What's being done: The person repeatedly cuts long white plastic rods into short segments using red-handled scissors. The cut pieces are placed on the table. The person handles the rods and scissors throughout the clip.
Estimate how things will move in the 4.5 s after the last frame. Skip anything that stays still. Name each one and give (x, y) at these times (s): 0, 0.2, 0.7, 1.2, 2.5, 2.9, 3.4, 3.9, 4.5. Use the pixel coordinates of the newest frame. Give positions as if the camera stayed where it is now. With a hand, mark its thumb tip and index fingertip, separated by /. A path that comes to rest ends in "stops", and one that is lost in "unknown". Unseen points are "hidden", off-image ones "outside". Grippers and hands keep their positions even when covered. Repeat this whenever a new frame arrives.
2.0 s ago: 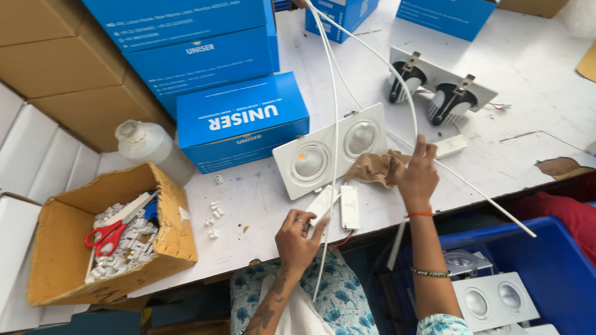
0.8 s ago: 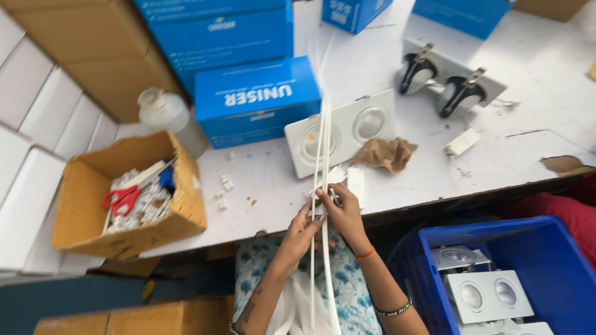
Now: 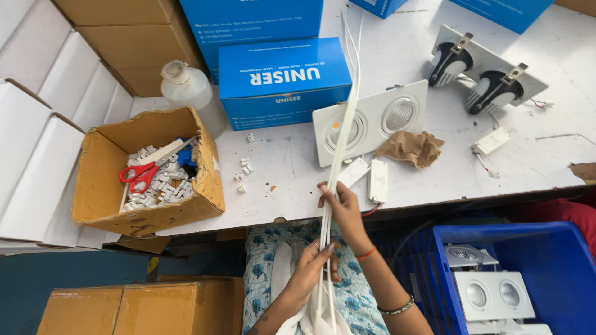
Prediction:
bundle of long white plastic rods: (336, 167) (341, 163) (304, 107) (294, 106) (304, 122) (298, 123) (293, 116) (297, 107) (311, 112)
single short white rod piece: hidden hidden hidden hidden (312, 182) (312, 188) (328, 192) (345, 197) (327, 207)
left hand: (331, 244)/(341, 248) (328, 254)/(337, 257) (295, 214)/(311, 213) (292, 193)/(301, 192) (303, 222)/(312, 217) (309, 232)/(317, 230) (308, 212)/(314, 212) (313, 210)/(319, 210) (323, 215)/(328, 212)
right hand: (322, 187)/(319, 183) (338, 169)/(327, 168) (304, 77)/(294, 75) (324, 175)/(328, 164) (300, 183)/(294, 187) (292, 190)/(294, 193) (306, 235)/(312, 211) (349, 202)/(332, 196) (326, 202)/(324, 197)

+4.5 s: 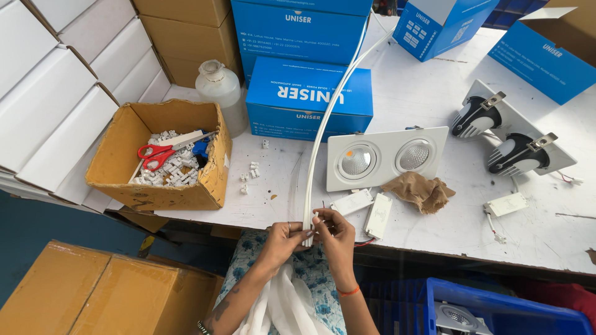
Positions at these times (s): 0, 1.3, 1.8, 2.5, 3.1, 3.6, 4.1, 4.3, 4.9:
bundle of long white plastic rods: (321, 130) (318, 123) (312, 118) (361, 119) (341, 128) (323, 120) (336, 119) (329, 118) (321, 117)
red-handled scissors: (170, 152) (170, 152) (170, 152) (193, 150) (205, 127) (316, 203) (314, 183) (329, 179) (347, 183)
white twin spotlight fixture: (386, 158) (386, 158) (386, 158) (386, 158) (386, 158) (386, 158) (386, 158) (386, 158) (443, 162)
white LED driver box: (352, 203) (352, 203) (352, 203) (352, 203) (352, 203) (352, 203) (352, 203) (352, 203) (424, 215)
white LED driver box: (378, 216) (378, 216) (378, 216) (378, 216) (378, 216) (378, 216) (378, 216) (378, 216) (447, 222)
crumpled brown rag: (419, 192) (419, 192) (419, 192) (419, 192) (419, 192) (419, 192) (419, 192) (419, 192) (465, 196)
single short white rod piece: (315, 223) (300, 223) hidden hidden hidden (281, 195) (291, 195) (290, 197) (286, 198)
left hand: (310, 231)/(316, 229) (301, 222)/(307, 223) (293, 217)/(299, 218) (322, 217)/(323, 219) (314, 219)/(318, 220) (279, 203)/(285, 202) (292, 205)/(296, 205) (291, 205)/(295, 204) (287, 205)/(291, 203)
right hand: (315, 218)/(314, 213) (291, 240)/(302, 200) (286, 228)/(289, 199) (188, 149)/(185, 148) (200, 135)/(196, 126) (302, 221)/(302, 215) (317, 201)/(313, 194) (332, 194)/(325, 186) (357, 205)/(343, 202)

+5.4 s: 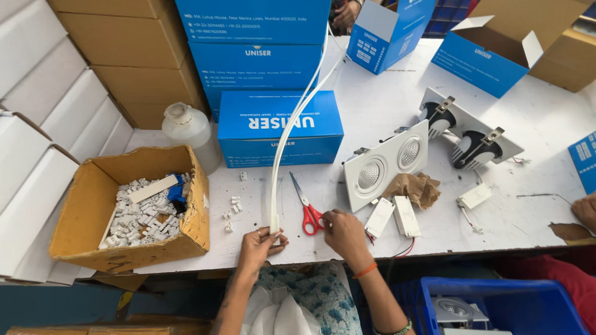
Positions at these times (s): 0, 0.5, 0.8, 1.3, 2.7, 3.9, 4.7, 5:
bundle of long white plastic rods: (287, 135) (287, 141) (298, 150) (292, 155) (301, 162) (309, 149) (310, 156) (308, 156)
red-handled scissors: (306, 207) (329, 226) (346, 239) (353, 241) (323, 253) (322, 236) (322, 246) (324, 247)
single short white rod piece: (277, 227) (295, 236) (297, 250) (284, 253) (291, 258) (287, 240) (293, 251) (289, 253)
left hand: (278, 234)/(282, 230) (295, 241)/(301, 240) (299, 253)/(305, 254) (283, 261)/(289, 259) (291, 266)/(298, 265) (284, 249)/(289, 248) (291, 260)/(294, 259) (287, 261)/(289, 261)
right hand: (325, 224)/(324, 222) (342, 240)/(351, 237) (362, 251)/(367, 244) (363, 257)/(355, 268) (342, 274)/(344, 270) (339, 253)/(348, 254) (338, 262)/(350, 262) (341, 266)/(350, 264)

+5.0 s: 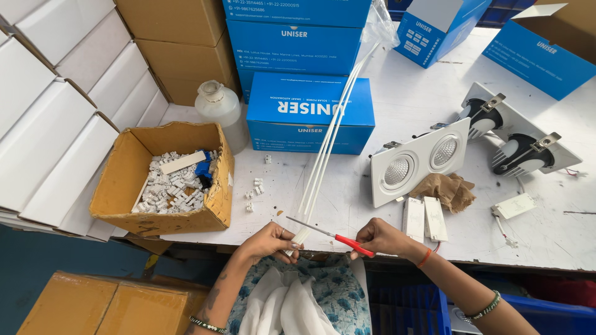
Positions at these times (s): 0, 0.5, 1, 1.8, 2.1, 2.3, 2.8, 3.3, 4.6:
bundle of long white plastic rods: (329, 141) (330, 134) (330, 134) (330, 134) (330, 134) (330, 134) (338, 138) (344, 140) (342, 142)
red-handled scissors: (336, 236) (362, 241) (381, 226) (345, 208) (353, 212) stops
single short white rod piece: (301, 238) (283, 187) (282, 186) (292, 187) (329, 221) (356, 210) (335, 219) (337, 229) (333, 232)
left hand: (297, 246)/(300, 246) (279, 194)/(275, 195) (273, 191)/(270, 190) (286, 202)/(286, 193) (317, 227)/(313, 213) (289, 193)/(286, 187) (325, 205)/(328, 206) (334, 220)/(337, 221) (334, 227)/(338, 230)
right hand: (351, 257)/(360, 257) (376, 262)/(378, 254) (385, 250)/(395, 256) (341, 219)/(340, 216) (324, 225)/(318, 226) (348, 220)/(340, 215) (331, 229)/(335, 227) (336, 236)/(336, 234) (319, 246)/(337, 225)

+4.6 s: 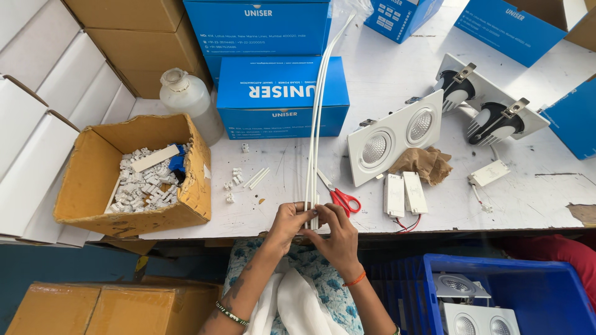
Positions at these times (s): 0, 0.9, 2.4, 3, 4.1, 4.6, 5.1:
bundle of long white plastic rods: (316, 121) (317, 134) (308, 132) (304, 135) (306, 134) (311, 134) (316, 138)
red-handled scissors: (335, 193) (335, 193) (333, 195) (358, 212) (346, 237) (328, 237) (330, 239)
single short white rod piece: (316, 214) (309, 245) (298, 231) (297, 234) (293, 236) (294, 243) (294, 247)
left hand: (316, 209)/(321, 211) (312, 239)/(316, 244) (300, 231)/(305, 232) (299, 232)/(305, 232) (296, 232)/(303, 232) (299, 241)/(305, 242) (298, 246)/(304, 246)
right hand: (303, 229)/(319, 206) (308, 226)/(298, 226) (341, 211)/(348, 204) (371, 228)/(383, 227) (354, 265)/(350, 254) (343, 269)/(345, 257) (347, 267)/(358, 249)

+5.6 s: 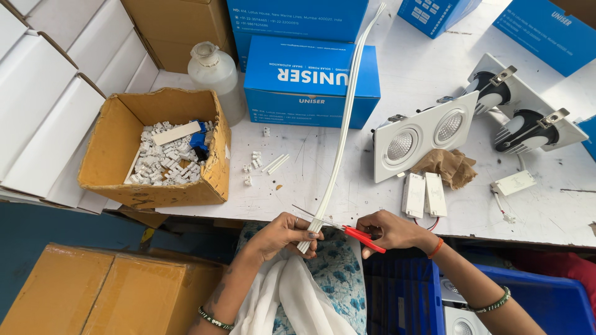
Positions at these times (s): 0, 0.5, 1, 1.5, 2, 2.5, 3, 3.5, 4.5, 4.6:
bundle of long white plastic rods: (346, 126) (344, 124) (338, 117) (342, 103) (342, 103) (342, 103) (346, 107) (349, 122) (344, 128) (343, 127)
red-handled scissors: (346, 230) (347, 227) (347, 222) (361, 219) (363, 193) (352, 191) stops
single short white rod piece: (311, 236) (311, 233) (307, 225) (292, 209) (281, 152) (298, 183) (318, 195) (322, 202) (330, 216) (328, 216)
bunch of short white rod segments: hidden hidden hidden (290, 210) (280, 154) (278, 163) stops
left hand: (315, 236)/(321, 237) (316, 231)/(320, 234) (313, 224)/(316, 226) (294, 209)/(297, 209) (277, 154)/(273, 156) (303, 186)/(309, 188) (319, 183)/(326, 186) (319, 212)/(325, 214) (325, 220)/(331, 217) (324, 218)/(330, 216)
right hand: (361, 260)/(373, 243) (360, 255)/(371, 242) (360, 247)/(372, 237) (372, 242)/(387, 234) (369, 211)/(378, 211) (372, 207)/(370, 201) (322, 193)/(314, 196) (326, 211)/(333, 210) (331, 216)/(338, 208) (331, 215)/(331, 213)

